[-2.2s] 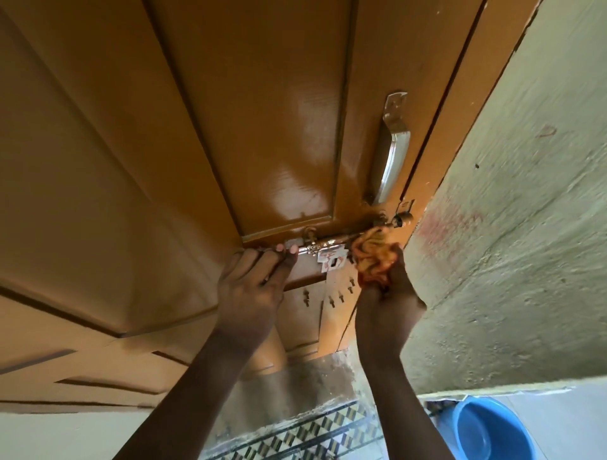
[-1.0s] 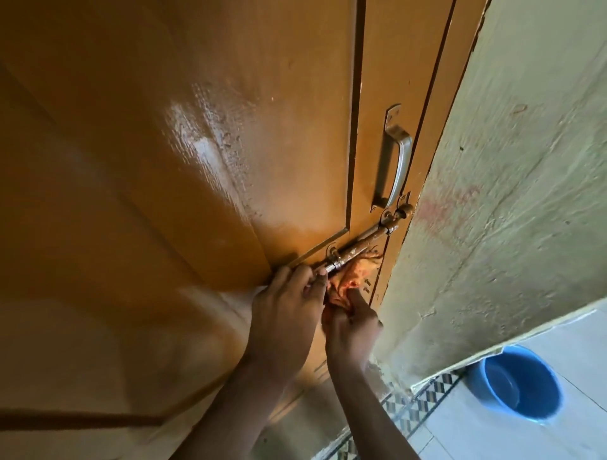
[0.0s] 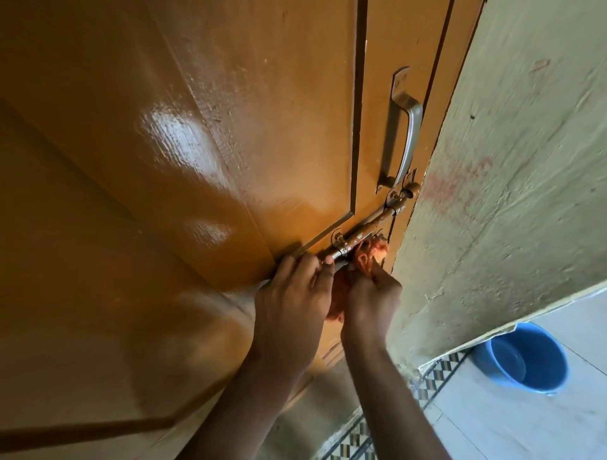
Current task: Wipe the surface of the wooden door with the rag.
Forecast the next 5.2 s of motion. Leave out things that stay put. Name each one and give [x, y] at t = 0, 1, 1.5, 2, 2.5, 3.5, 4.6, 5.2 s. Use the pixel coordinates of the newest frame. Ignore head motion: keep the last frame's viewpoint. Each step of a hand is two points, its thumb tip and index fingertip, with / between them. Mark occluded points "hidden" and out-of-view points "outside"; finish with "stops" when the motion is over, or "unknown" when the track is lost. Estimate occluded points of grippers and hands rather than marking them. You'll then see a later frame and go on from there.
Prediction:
orange patterned rag: [363, 263] [353, 288] [360, 265] [355, 271] [379, 249] [366, 235] [361, 251] [406, 232]
left hand: [322, 273]/[322, 257] [326, 270]/[324, 259] [325, 273]/[327, 259] [319, 271]/[324, 260] [313, 272]/[324, 258] [314, 303]/[321, 270] [325, 290]/[330, 274] [310, 303]/[325, 272]
right hand: [357, 271]/[343, 270] [366, 283]/[354, 277] [358, 278]/[344, 268] [350, 302]/[335, 277] [379, 265]/[369, 236] [374, 278]/[358, 231] [386, 291]/[355, 245] [427, 251]/[417, 206]

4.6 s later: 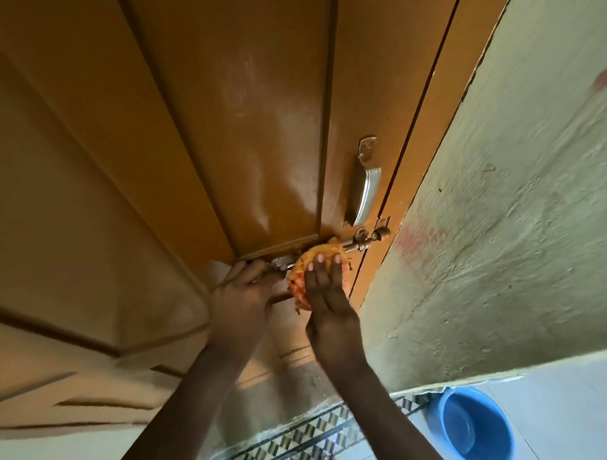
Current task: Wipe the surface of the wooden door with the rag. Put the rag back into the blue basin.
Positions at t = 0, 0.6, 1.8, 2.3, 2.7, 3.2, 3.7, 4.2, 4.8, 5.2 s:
orange patterned rag: [316, 270] [354, 267] [359, 267] [338, 315] [336, 317] [315, 387] outside outside outside outside
left hand: [271, 291]/[282, 280] [259, 298]/[280, 277] [260, 288]/[278, 274] [261, 291]/[280, 276] [283, 298]/[301, 310] [284, 376]/[291, 361] outside/[245, 416] outside outside outside
right hand: [324, 311]/[312, 263] [366, 290]/[371, 249] [360, 280]/[375, 244] [354, 305]/[339, 275] [344, 319]/[333, 281] [371, 348]/[358, 328] [342, 456]/outside outside outside outside

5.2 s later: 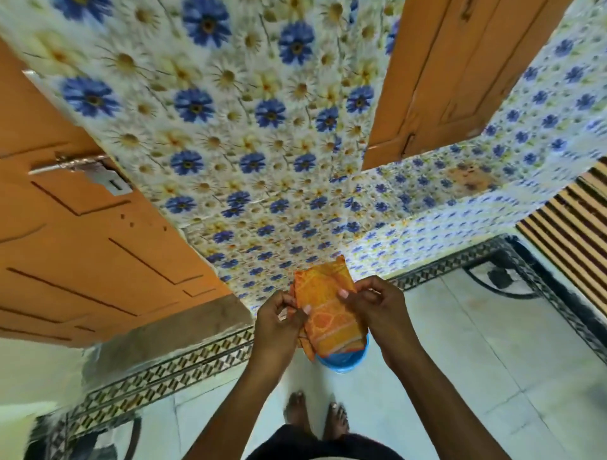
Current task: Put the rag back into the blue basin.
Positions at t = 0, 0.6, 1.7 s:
orange patterned rag: [328, 308] [358, 318] [335, 336]
left hand: [310, 305]/[299, 311] [351, 319]/[343, 305] [333, 344]/[330, 341]
right hand: [341, 294]/[352, 298] [370, 303]/[370, 291] [342, 333]/[343, 333]

